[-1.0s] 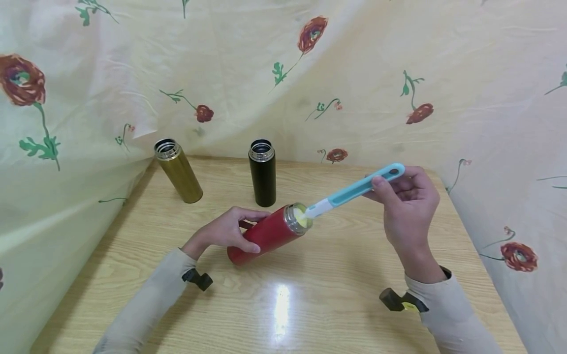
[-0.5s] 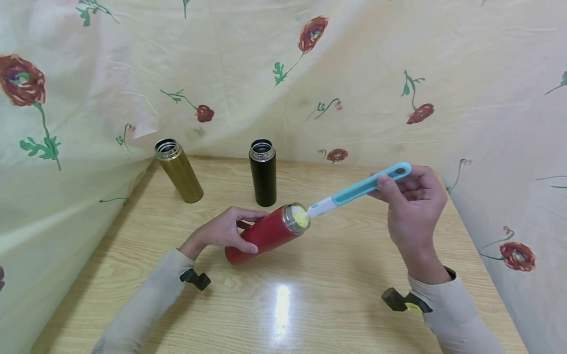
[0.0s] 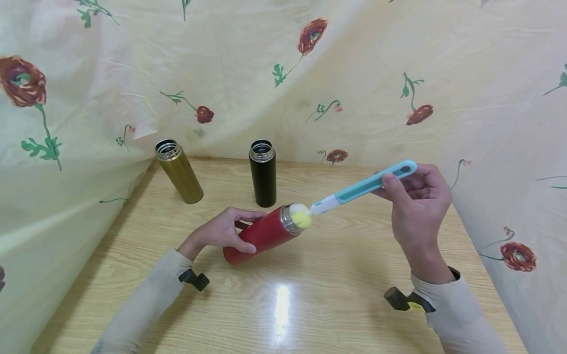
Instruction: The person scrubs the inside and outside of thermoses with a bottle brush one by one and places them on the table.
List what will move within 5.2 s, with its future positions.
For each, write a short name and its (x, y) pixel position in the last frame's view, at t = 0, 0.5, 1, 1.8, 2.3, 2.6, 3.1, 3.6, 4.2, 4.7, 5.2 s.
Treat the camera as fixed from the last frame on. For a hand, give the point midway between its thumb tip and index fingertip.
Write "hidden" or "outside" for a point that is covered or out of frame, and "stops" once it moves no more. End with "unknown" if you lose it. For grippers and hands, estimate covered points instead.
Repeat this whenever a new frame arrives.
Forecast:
red thermos: (264, 234) (264, 233) (265, 233) (262, 234) (260, 235) (259, 235) (258, 230) (259, 224) (265, 223) (267, 223) (271, 224)
sponge bottle brush with blue handle: (338, 199) (343, 198) (347, 196) (355, 192) (360, 192) (366, 189) (404, 179) (423, 173) (412, 174) (398, 173) (371, 169)
left hand: (272, 232) (273, 231) (273, 231) (271, 231) (269, 232) (268, 232) (265, 228) (265, 221) (272, 219) (273, 217) (277, 217)
right hand: (400, 173) (407, 172) (414, 169) (426, 164) (433, 164) (440, 160) (488, 156) (512, 158) (497, 157) (480, 154) (450, 152)

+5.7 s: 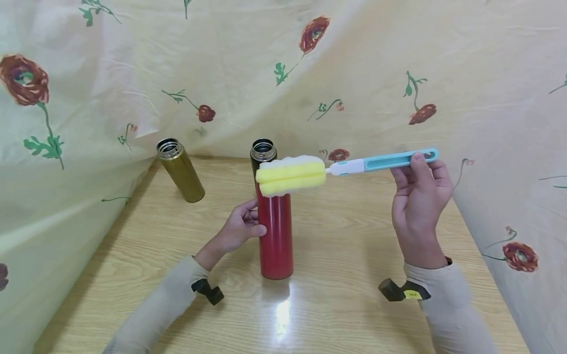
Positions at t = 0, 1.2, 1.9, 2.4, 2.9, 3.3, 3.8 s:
sponge bottle brush with blue handle: (349, 167) (336, 195) (332, 239) (331, 248) (333, 231) (335, 212) (336, 191)
right hand: (426, 154) (402, 181) (395, 215) (394, 219) (396, 205) (399, 190) (401, 173)

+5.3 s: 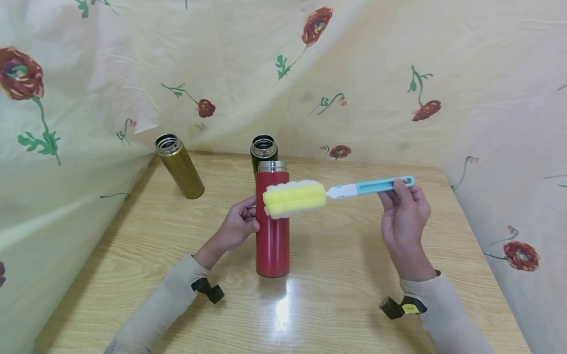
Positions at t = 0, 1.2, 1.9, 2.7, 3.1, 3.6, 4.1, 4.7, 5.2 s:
red thermos: (272, 219) (273, 218) (273, 220) (276, 225) (276, 224) (279, 221) (278, 222) (281, 228) (281, 228)
sponge bottle brush with blue handle: (339, 192) (332, 245) (336, 231) (342, 220) (344, 216) (345, 209) (346, 207) (346, 178) (347, 172)
left hand: (273, 210) (274, 210) (275, 211) (279, 223) (280, 224) (285, 218) (283, 221) (286, 225) (287, 224)
right hand: (406, 180) (394, 215) (400, 206) (407, 197) (408, 194) (411, 191) (410, 189) (414, 168) (417, 165)

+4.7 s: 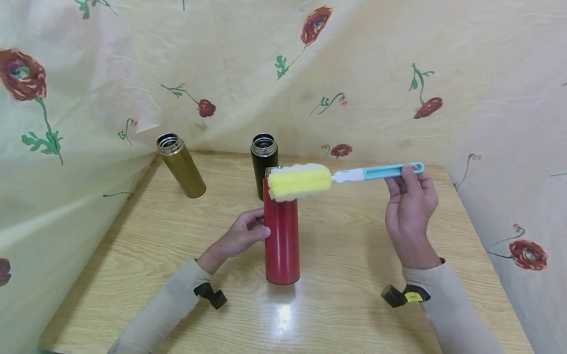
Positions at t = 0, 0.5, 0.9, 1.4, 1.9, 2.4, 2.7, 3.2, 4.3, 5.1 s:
sponge bottle brush with blue handle: (346, 176) (347, 171) (345, 184) (341, 211) (340, 239) (343, 247) (341, 254) (345, 232) (351, 182) (349, 170)
right hand: (415, 166) (418, 163) (414, 175) (407, 197) (406, 216) (409, 220) (408, 222) (413, 207) (423, 171) (423, 162)

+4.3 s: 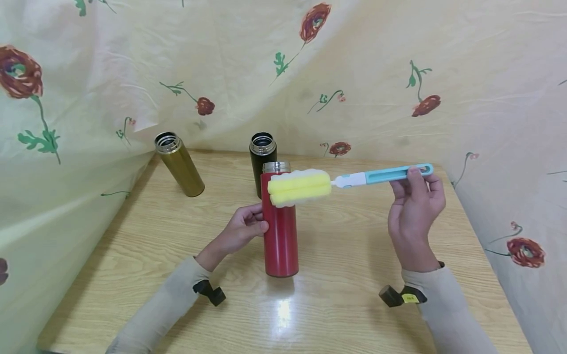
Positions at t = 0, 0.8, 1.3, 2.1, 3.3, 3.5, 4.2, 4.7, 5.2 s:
sponge bottle brush with blue handle: (350, 180) (349, 168) (350, 171) (351, 173) (351, 177) (351, 182) (344, 217) (342, 247) (341, 240)
right hand: (422, 168) (422, 159) (423, 163) (423, 165) (423, 169) (423, 173) (411, 201) (409, 223) (411, 215)

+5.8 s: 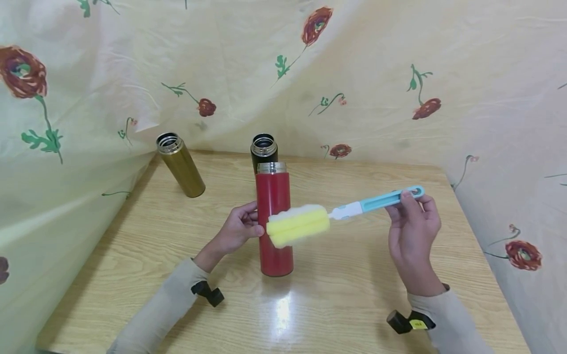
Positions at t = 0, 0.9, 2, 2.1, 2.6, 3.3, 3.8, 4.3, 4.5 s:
red thermos: (275, 219) (273, 222) (263, 208) (263, 206) (256, 197) stops
sponge bottle brush with blue handle: (346, 211) (342, 169) (335, 209) (334, 216) (331, 241) (321, 246) stops
left hand: (279, 217) (277, 219) (266, 204) (265, 202) (258, 192) stops
right hand: (415, 192) (415, 160) (405, 192) (404, 197) (400, 216) (386, 228) (395, 229) (394, 227) (390, 225)

